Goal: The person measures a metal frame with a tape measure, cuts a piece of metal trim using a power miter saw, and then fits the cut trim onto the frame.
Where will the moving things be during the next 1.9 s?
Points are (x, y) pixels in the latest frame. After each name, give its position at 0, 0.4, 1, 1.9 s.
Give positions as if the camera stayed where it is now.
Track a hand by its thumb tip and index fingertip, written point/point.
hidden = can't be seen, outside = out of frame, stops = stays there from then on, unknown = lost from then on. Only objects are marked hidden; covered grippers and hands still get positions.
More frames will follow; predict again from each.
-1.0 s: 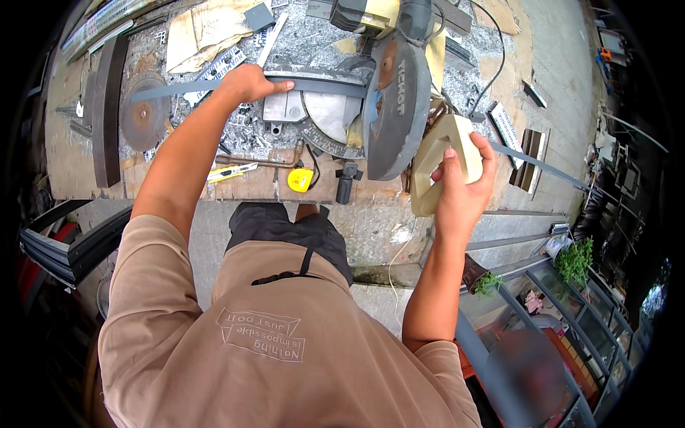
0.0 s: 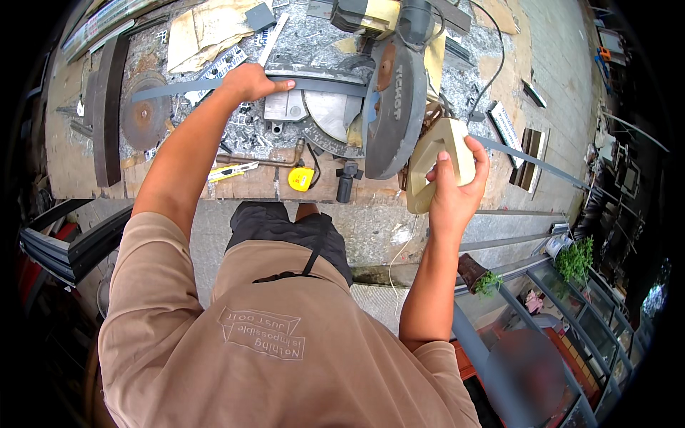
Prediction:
right hand: (442, 155)/(463, 142) (440, 157)/(460, 144) (430, 164)/(452, 152) (427, 165)/(449, 155)

